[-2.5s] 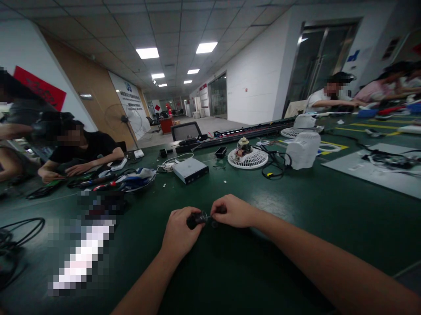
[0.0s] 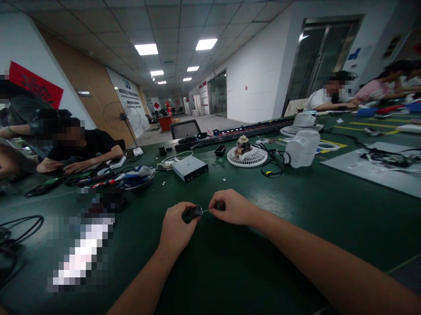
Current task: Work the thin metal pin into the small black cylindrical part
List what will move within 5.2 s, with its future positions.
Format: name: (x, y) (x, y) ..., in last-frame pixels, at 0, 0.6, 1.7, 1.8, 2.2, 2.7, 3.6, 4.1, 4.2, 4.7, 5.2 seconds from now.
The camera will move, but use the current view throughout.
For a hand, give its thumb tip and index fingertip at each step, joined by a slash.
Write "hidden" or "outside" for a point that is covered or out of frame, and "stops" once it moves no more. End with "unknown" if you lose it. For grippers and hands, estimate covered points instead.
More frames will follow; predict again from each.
small black cylindrical part: (193, 214) (195, 216) (196, 215) (197, 216) (200, 219) (194, 214) stops
left hand: (196, 217)/(196, 209) (198, 219)/(199, 212) (200, 219)/(201, 210) (201, 220)/(203, 210) (205, 224)/(208, 213) (197, 218)/(199, 208) (201, 221)/(201, 211) stops
right hand: (212, 210)/(210, 210) (214, 211)/(213, 212) (207, 215)/(205, 211) (207, 215)/(203, 213) (207, 217)/(209, 213) (212, 206)/(209, 203) (216, 211)/(212, 211) (216, 213)/(212, 214) (216, 212)/(212, 213) (215, 215)/(212, 215) (214, 217)/(214, 214)

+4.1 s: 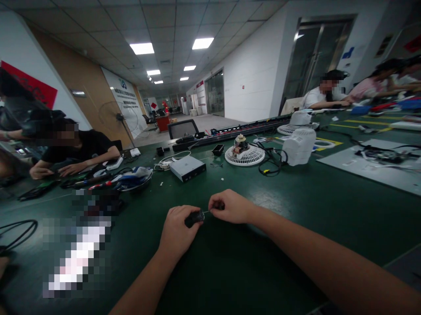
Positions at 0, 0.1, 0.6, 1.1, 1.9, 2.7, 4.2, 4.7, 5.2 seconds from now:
right hand: (215, 213)/(211, 214) (214, 212)/(211, 213) (214, 215)/(210, 215) (213, 217)/(213, 214) (206, 212)/(206, 210) (208, 216)/(207, 213) (214, 209)/(207, 211) (214, 212)/(207, 214) (213, 213)/(212, 214)

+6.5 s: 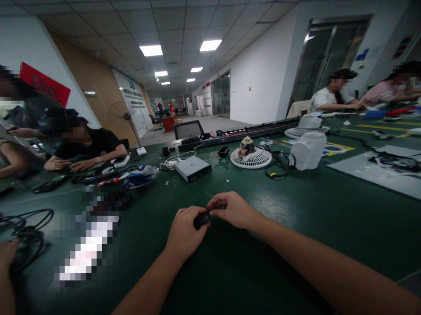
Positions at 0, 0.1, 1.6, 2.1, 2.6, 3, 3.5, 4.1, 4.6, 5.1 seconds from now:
small black cylindrical part: (202, 220) (201, 219) hidden hidden hidden (195, 210) (190, 206) (194, 210) (195, 211) (190, 206)
thin metal pin tool with dark handle: (218, 201) (219, 200) hidden (214, 207) (212, 209) (215, 190) (211, 199) (213, 202) (213, 203) (212, 208)

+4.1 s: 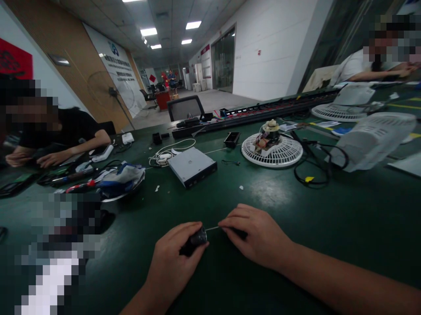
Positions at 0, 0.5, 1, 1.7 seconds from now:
small black cylindrical part: (195, 241) (196, 242) (188, 233) (203, 247)
thin metal pin tool with dark handle: (222, 227) (223, 229) (220, 233) (225, 236)
left hand: (202, 243)/(203, 227) (202, 243)/(204, 228) (195, 233)/(194, 218) (211, 253)/(213, 233)
right hand: (227, 231)/(218, 230) (226, 231)/(219, 231) (220, 246)/(224, 236) (216, 243)/(211, 243)

